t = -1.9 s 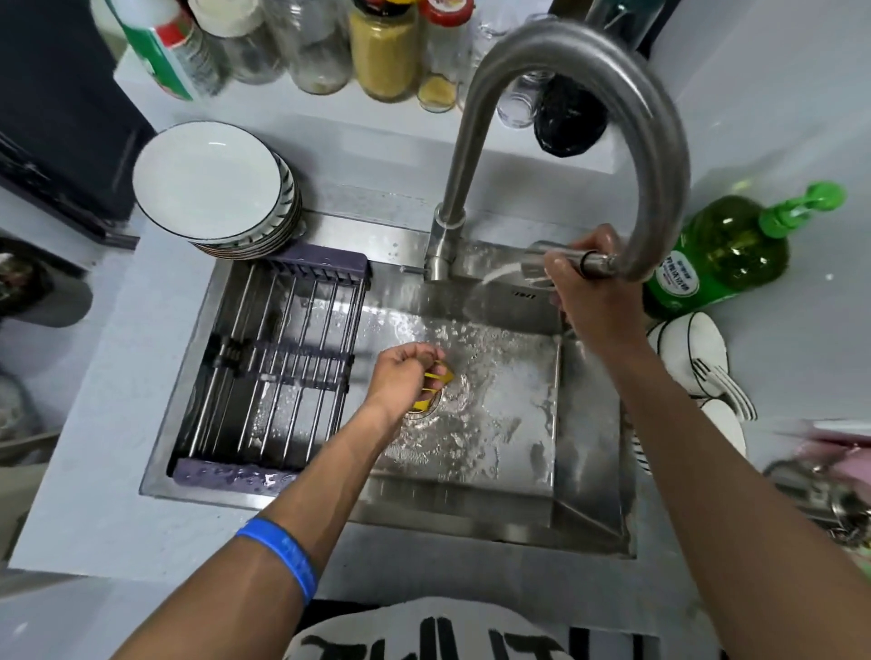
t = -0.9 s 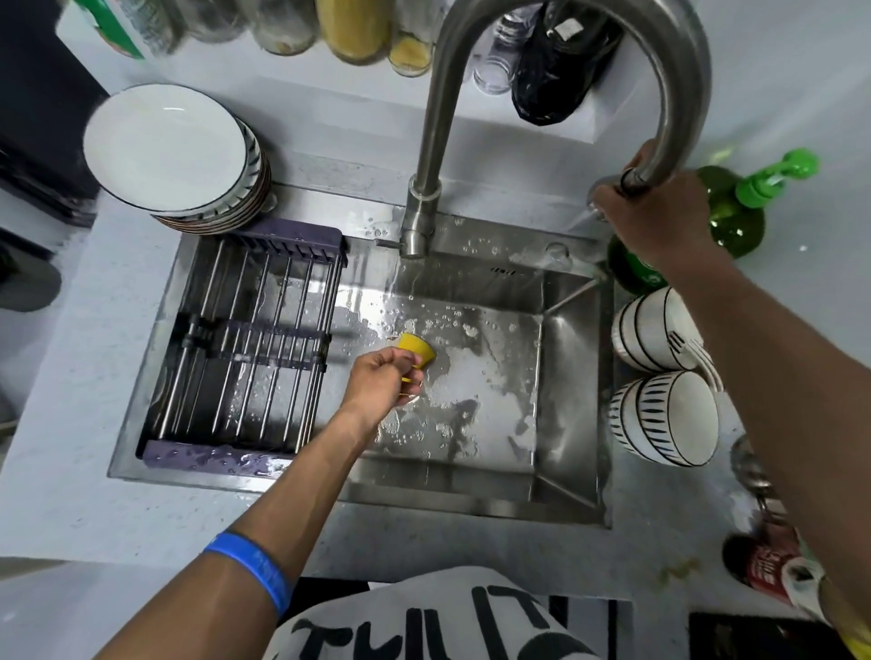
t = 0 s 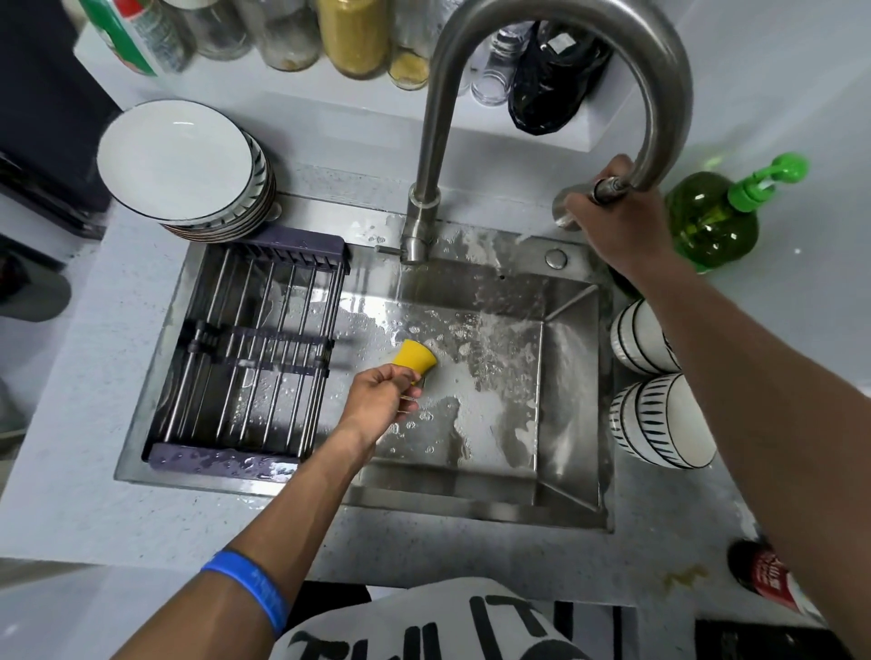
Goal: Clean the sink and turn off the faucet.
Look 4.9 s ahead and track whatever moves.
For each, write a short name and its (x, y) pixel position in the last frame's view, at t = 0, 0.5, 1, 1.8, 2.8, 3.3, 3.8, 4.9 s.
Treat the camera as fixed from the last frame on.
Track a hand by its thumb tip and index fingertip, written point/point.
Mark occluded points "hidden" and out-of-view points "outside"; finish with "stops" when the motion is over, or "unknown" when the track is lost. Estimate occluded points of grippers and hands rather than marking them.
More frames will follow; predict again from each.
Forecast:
yellow and green sponge: (414, 359) (415, 365) (403, 366) (403, 366) (420, 358) (427, 374) (439, 373) (448, 384)
steel pull-out faucet spray head: (581, 201) (603, 238) (541, 331) (446, 291) (487, 318) stops
left hand: (406, 378)/(419, 379) (400, 388)/(414, 390) (364, 415)/(376, 419) (358, 400)/(368, 404) (426, 380)/(403, 360) (418, 381)/(418, 375) (427, 383)/(434, 376) (400, 371)/(414, 372)
right hand: (574, 200)/(600, 204) (586, 233)/(605, 239) (525, 324)/(544, 337) (429, 281)/(447, 275) (440, 431)/(446, 418) (443, 416)/(447, 408) (480, 360)/(447, 358) (461, 342)/(452, 353)

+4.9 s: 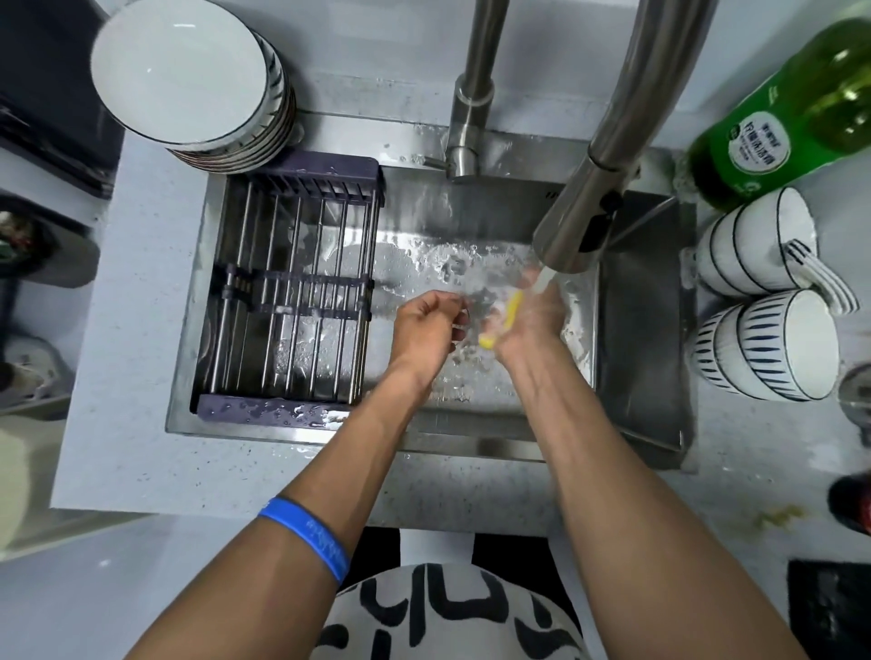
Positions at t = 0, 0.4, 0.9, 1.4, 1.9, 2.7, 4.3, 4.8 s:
yellow and green sponge: (506, 318) (525, 307) (532, 328) (506, 299) (511, 306) (513, 308) hidden hidden
left hand: (453, 306)/(469, 305) (528, 291)/(530, 281) (535, 261)/(533, 265) (448, 264)/(482, 271) (475, 262)/(502, 269) (464, 251)/(491, 250) (514, 282)/(528, 281) (531, 292)/(538, 293)
right hand: (520, 269)/(512, 281) (535, 278)/(503, 276) (555, 277)/(520, 267) (511, 256)/(492, 250) (521, 256)/(508, 262) (511, 254)/(504, 263) unknown

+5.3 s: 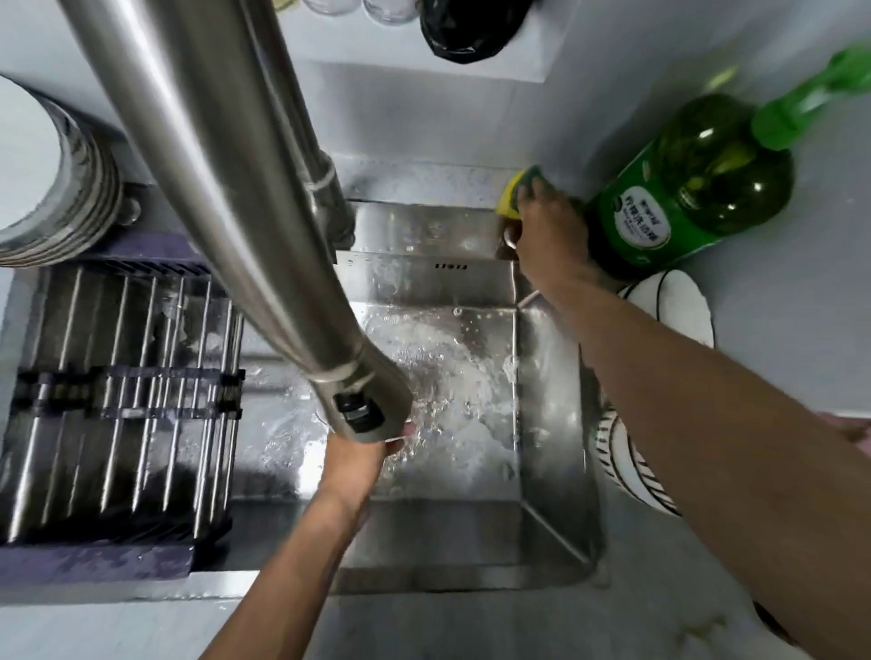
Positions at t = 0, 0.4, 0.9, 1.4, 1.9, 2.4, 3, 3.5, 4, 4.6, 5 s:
yellow and green sponge: (520, 195) (524, 237) (434, 322) (384, 410) (395, 322) (407, 229) stops
plain white dish with black rim: (19, 156) (19, 156) (19, 156) (19, 156) (19, 156) (19, 156) (26, 163) (72, 212) (371, 416) (395, 406) (411, 407)
left hand: (399, 409)/(405, 398) (397, 380)/(400, 395) (397, 372)/(384, 372) (353, 395)/(363, 389) (352, 395)/(368, 386) outside outside outside (289, 440)/(285, 391) (340, 427)/(335, 391) (340, 419)/(338, 401)
right hand: (531, 235)/(529, 194) (515, 266)/(517, 240) (408, 324)/(395, 329) (362, 364)/(375, 379) unknown

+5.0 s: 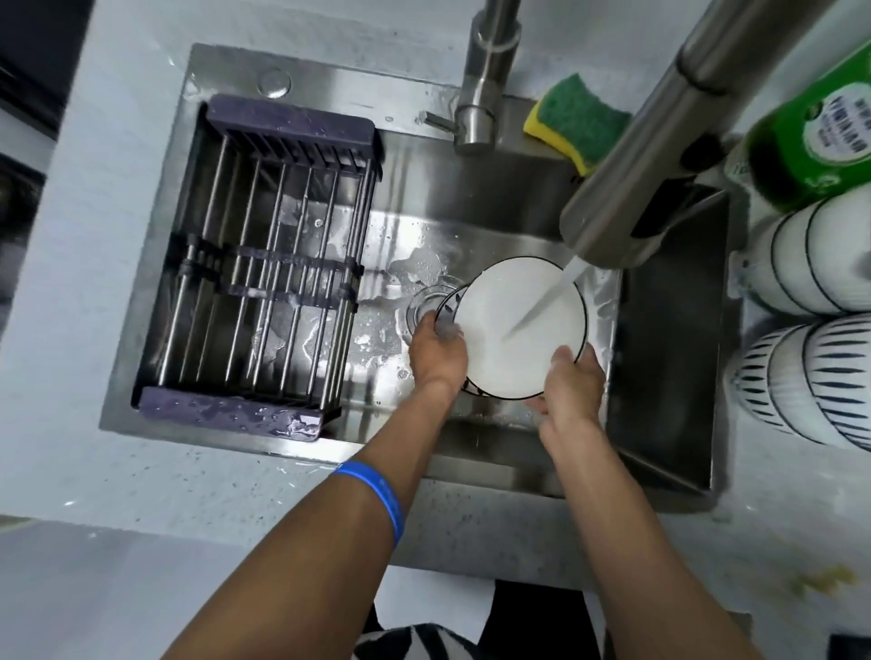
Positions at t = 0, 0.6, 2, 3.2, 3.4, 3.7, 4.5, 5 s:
plain white dish with black rim: (520, 328) (429, 265) (168, 181) stops
white dish with blue petal pattern: (457, 340) (457, 340) (491, 340) (508, 281) (494, 278) (463, 288) (244, 175) (238, 183)
left hand: (451, 329)/(446, 314) (371, 282)/(372, 255) (397, 316)/(400, 279) (458, 297)/(456, 287) (439, 262)/(445, 276) (408, 302)/(400, 247) (214, 243)/(173, 146) (279, 246)/(238, 157)
right hand: (564, 347)/(559, 336) (508, 299)/(491, 276) (538, 374)/(549, 368) (551, 347)/(547, 333) (534, 338)/(533, 321) (509, 317)/(490, 304) (517, 338)/(494, 334) (519, 346)/(498, 344)

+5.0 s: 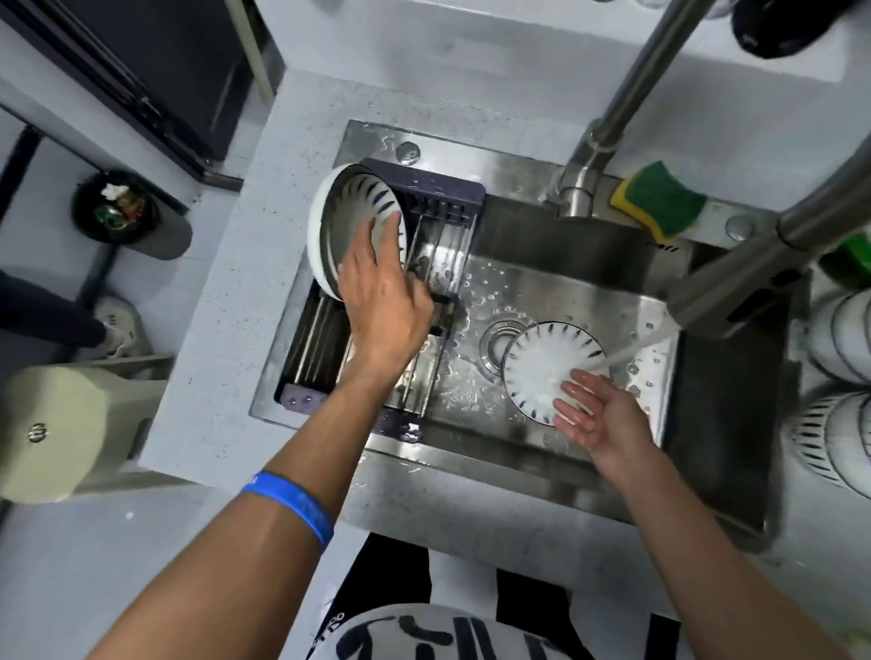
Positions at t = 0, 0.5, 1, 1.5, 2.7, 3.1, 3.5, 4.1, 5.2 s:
white dish with blue petal pattern: (554, 373) (554, 373) (572, 374) (575, 376) (615, 353) (578, 337) (466, 270) (372, 229) (370, 247)
white dish with blue petal pattern: hidden hidden hidden hidden (570, 430) (570, 430) (570, 430) (570, 430) (555, 373)
left hand: (408, 284)/(388, 216) (614, 354)/(616, 356) (546, 346)/(562, 347) (499, 377)/(496, 364) (540, 342)/(542, 342) (523, 366)/(519, 325) (431, 313)/(413, 264) (362, 270)/(342, 235) (498, 392)/(502, 372)
right hand: (586, 380)/(567, 376) (590, 405)/(594, 395) (585, 397)/(592, 395) (595, 405)/(588, 386) (639, 367)/(629, 352) (621, 336)/(576, 325) (621, 335)/(572, 339) (596, 370)/(562, 369) (581, 400)/(593, 400)

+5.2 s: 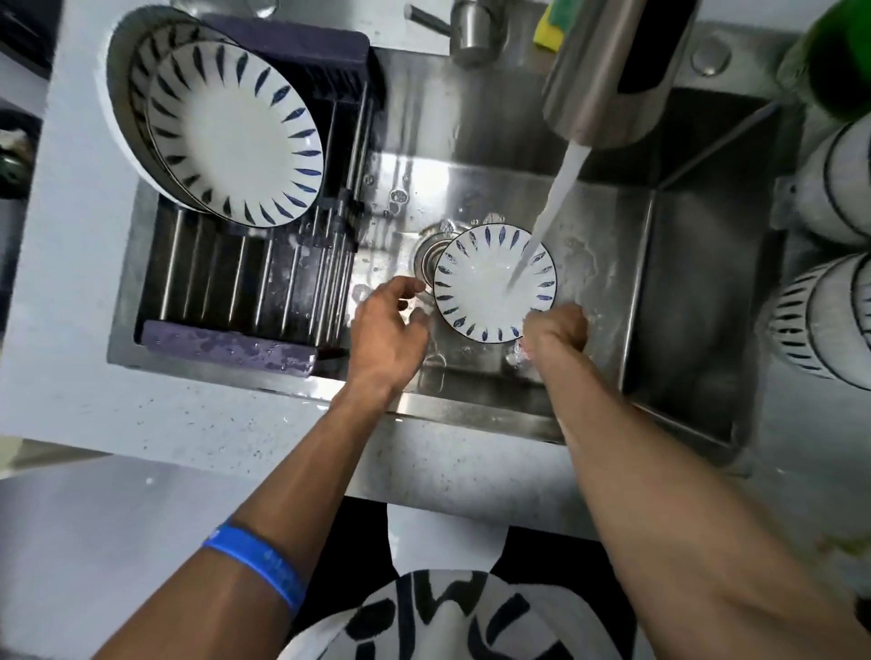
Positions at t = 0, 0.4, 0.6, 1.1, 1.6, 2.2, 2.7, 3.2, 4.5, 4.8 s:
white dish with blue petal pattern: (494, 283) (491, 283) (502, 246) (528, 214) (342, 137) (276, 121) (263, 147) stops
white dish with blue petal pattern: hidden hidden (469, 294) (469, 294) (469, 294) (469, 294) (469, 294) (466, 269) (476, 259) (505, 209)
left hand: (417, 308)/(423, 285) (418, 308)/(428, 292) (457, 288)/(449, 287) (473, 198)/(479, 223) (324, 198)/(307, 134) (259, 186)/(239, 138) (241, 202)/(204, 170) (301, 232)/(276, 187) (423, 282)/(414, 263) (462, 246)/(476, 249)
right hand: (536, 317)/(552, 316) (525, 334)/(514, 334) (538, 316)/(534, 306) (556, 296)/(558, 283) (519, 229)/(485, 233) (528, 289)/(520, 293) (527, 319)/(539, 320) (529, 308)/(525, 309) (533, 326)/(533, 315) (558, 293)/(558, 270)

